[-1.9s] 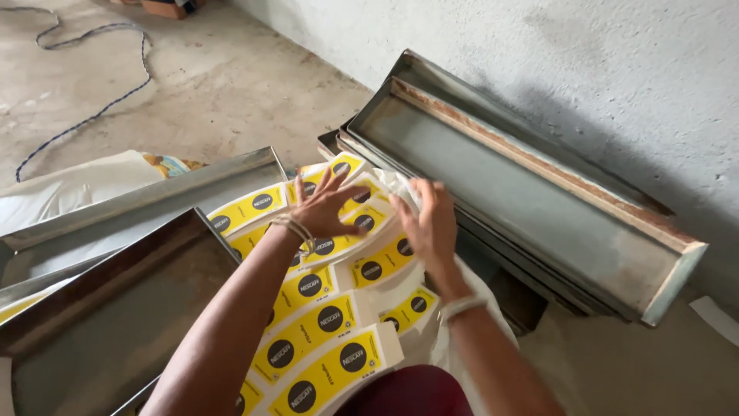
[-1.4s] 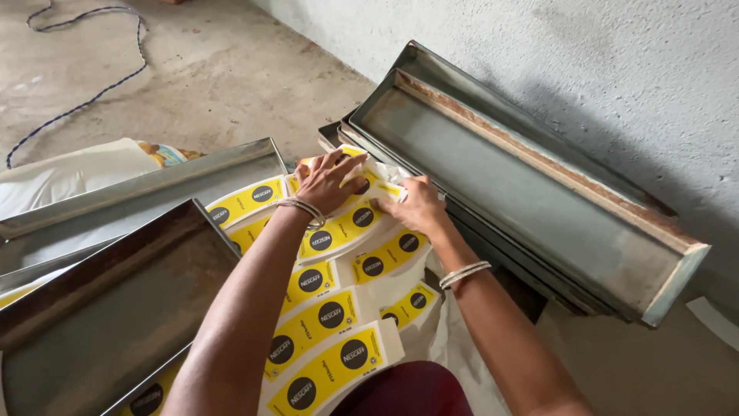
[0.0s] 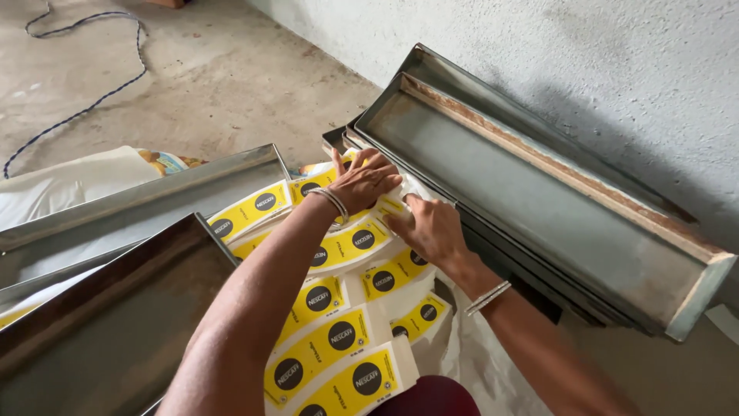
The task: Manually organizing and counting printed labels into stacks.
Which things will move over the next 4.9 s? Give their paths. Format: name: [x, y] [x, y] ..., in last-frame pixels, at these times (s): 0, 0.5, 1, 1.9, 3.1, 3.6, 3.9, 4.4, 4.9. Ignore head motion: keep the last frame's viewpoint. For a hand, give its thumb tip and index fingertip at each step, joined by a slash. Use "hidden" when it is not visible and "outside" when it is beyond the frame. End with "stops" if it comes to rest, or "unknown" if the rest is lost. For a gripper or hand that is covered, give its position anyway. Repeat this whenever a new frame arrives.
thick stack of yellow Nescafe labels: [343, 246] [338, 248] [334, 255] [338, 252] [365, 234] [337, 247] [358, 244] stops
left hand: [395, 184]/[396, 182] [388, 188]/[393, 182] [389, 174]/[392, 171] [402, 180]/[398, 180] [360, 229]/[329, 207] [330, 250]/[283, 247] [323, 254]/[304, 237] [372, 173]/[356, 142] [390, 185]/[393, 177]
right hand: [381, 219]/[408, 213] [385, 219]/[407, 202] [384, 216]/[408, 192] [391, 219]/[407, 211] [404, 193]/[406, 198] [380, 188]/[389, 197] [370, 219]/[386, 203] [372, 229]/[378, 213] [374, 228]/[381, 210]

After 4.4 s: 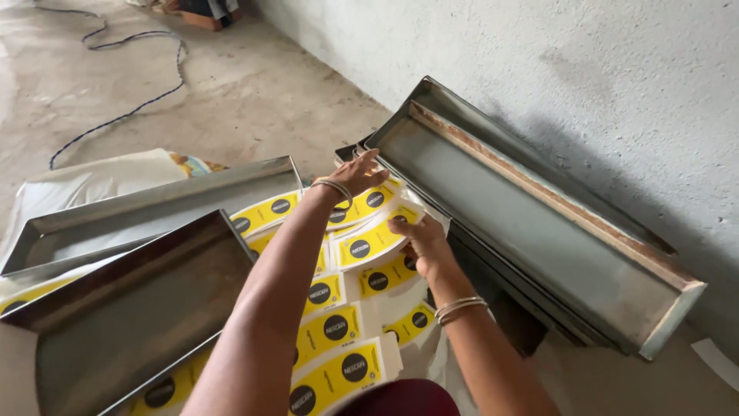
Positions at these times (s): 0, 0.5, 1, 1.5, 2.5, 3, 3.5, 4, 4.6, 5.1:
thick stack of yellow Nescafe labels: [379, 237] [377, 234] [372, 242] [375, 235] [254, 304] [255, 343] [275, 326] [321, 338] [350, 365] [282, 366]
thin stack of yellow Nescafe labels: hidden hidden hidden [369, 196] [354, 213] [344, 220] [367, 228] [381, 308] hidden hidden
left hand: [388, 177]/[375, 150] [404, 188]/[407, 182] [399, 167]/[386, 175] [407, 142]/[409, 151] [271, 310]/[270, 273] [268, 344]/[268, 304] [288, 323]/[284, 287] [303, 304]/[338, 307] [358, 358]/[350, 322] outside/[218, 354]
right hand: [386, 224]/[392, 213] [388, 222]/[395, 208] [363, 245]/[372, 233] [388, 225]/[393, 213] [367, 228]/[393, 208] [355, 255]/[348, 203] [377, 252]/[365, 211] [389, 284]/[373, 284] [369, 370]/[357, 313] [336, 369]/[273, 329]

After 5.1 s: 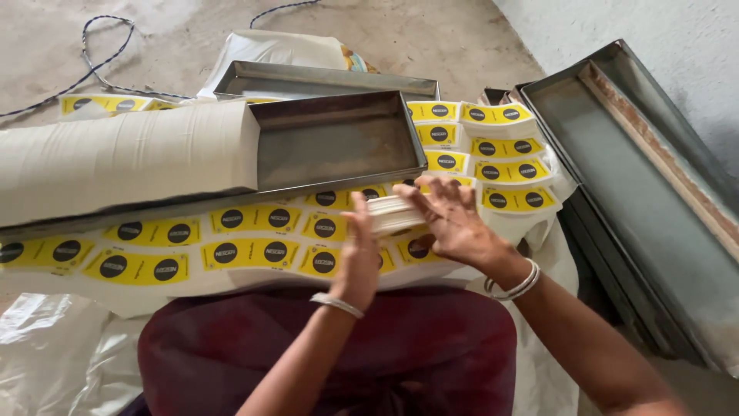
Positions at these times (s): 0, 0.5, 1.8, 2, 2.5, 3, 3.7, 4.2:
thick stack of yellow Nescafe labels: [395, 214] [377, 210] [374, 225] [391, 223] [388, 228] [369, 218] [361, 225] [298, 135]
left hand: [334, 213]/[348, 190] [401, 227]/[351, 153] [345, 238]/[312, 187] [387, 252]/[366, 183] [373, 262]/[364, 189] [374, 250]/[338, 179] [369, 246]/[313, 166] [178, 156]/[160, 133]
right hand: [426, 241]/[396, 186] [395, 214]/[365, 174] [415, 247]/[385, 202] [405, 251]/[391, 196] [476, 195]/[444, 173] [378, 236]/[370, 194] [368, 250]/[368, 208] [292, 141]/[317, 123]

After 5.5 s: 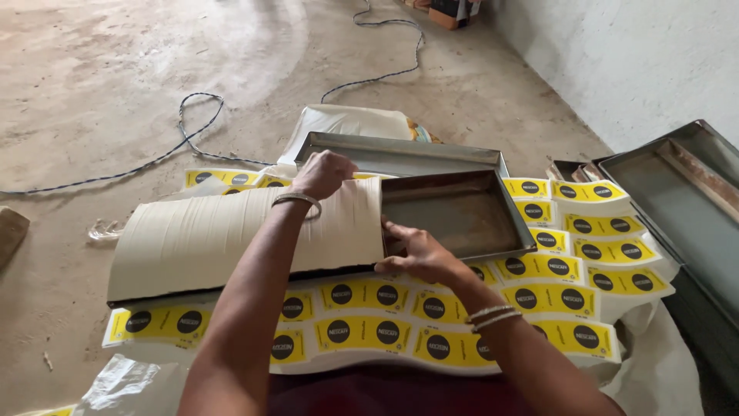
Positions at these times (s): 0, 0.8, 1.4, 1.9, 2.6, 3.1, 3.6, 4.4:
small stack of yellow Nescafe labels: [585, 192] [585, 192] [585, 192] [585, 192] [585, 192] [561, 198] [568, 192] [559, 180]
left hand: [351, 176]/[355, 173] [373, 182]/[378, 175] [369, 278]/[395, 228] [370, 271]/[394, 231] [379, 277]/[398, 242] [562, 216]/[575, 165] [548, 222]/[545, 186] [550, 224]/[537, 183]
right hand: [374, 268]/[387, 219] [366, 275]/[377, 221] [396, 238]/[378, 223] [399, 228]/[382, 211] [470, 209]/[468, 188] [591, 202]/[601, 214] [587, 180]/[589, 179] [558, 183]/[561, 180]

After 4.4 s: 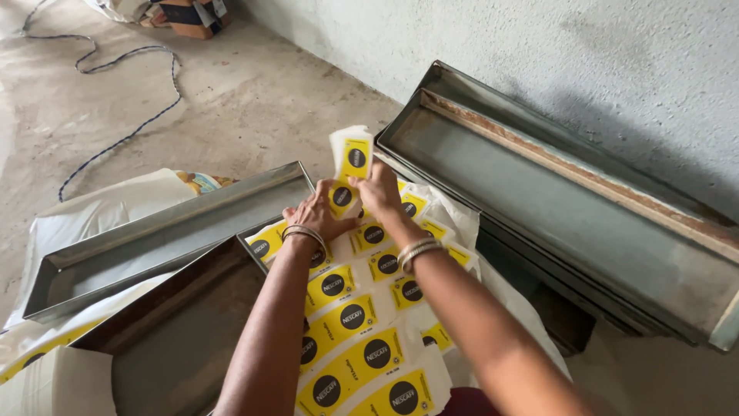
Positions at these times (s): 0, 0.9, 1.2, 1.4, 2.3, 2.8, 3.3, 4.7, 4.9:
small stack of yellow Nescafe labels: [350, 173] [407, 232] [408, 212] [408, 246] [327, 372] [148, 370] [159, 352] [123, 382] [132, 370]
left hand: [361, 222]/[334, 185] [333, 187]/[322, 158] [333, 308]/[331, 280] [265, 410]/[260, 380] outside [18, 374]/[33, 350] [130, 299]/[126, 293] outside/[123, 411] outside/[137, 395]
right hand: [350, 177]/[352, 171] [423, 227]/[412, 213] [402, 230]/[401, 216] [427, 240]/[413, 228] [349, 365]/[330, 349] [153, 353]/[169, 350] outside/[165, 361] [151, 385]/[154, 329] [162, 358]/[169, 326]

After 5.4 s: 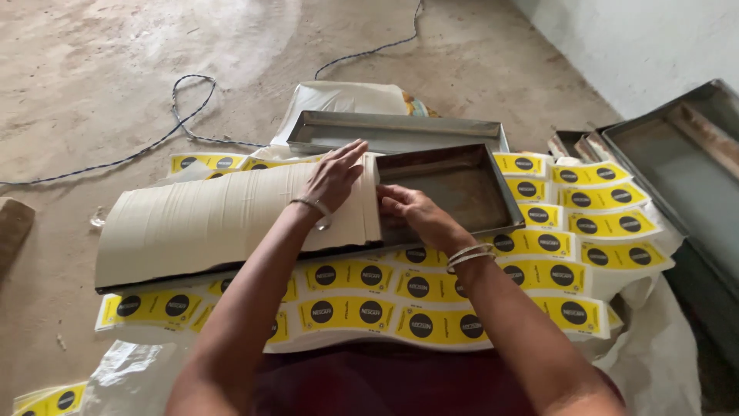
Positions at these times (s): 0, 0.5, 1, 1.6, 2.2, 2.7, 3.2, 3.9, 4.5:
left hand: [358, 166]/[362, 148] [369, 196]/[376, 161] [378, 261]/[399, 235] [378, 251]/[399, 225] [596, 256]/[625, 226] [585, 245]/[619, 223] [586, 242]/[617, 215] [609, 221]/[616, 221] [610, 227]/[606, 227]
right hand: [382, 199]/[370, 191] [383, 215]/[376, 191] [397, 195]/[378, 198] [395, 196]/[380, 176] [611, 259]/[621, 260] [606, 257]/[619, 253] [593, 240]/[585, 248] [587, 259]/[599, 262] [591, 261]/[616, 253]

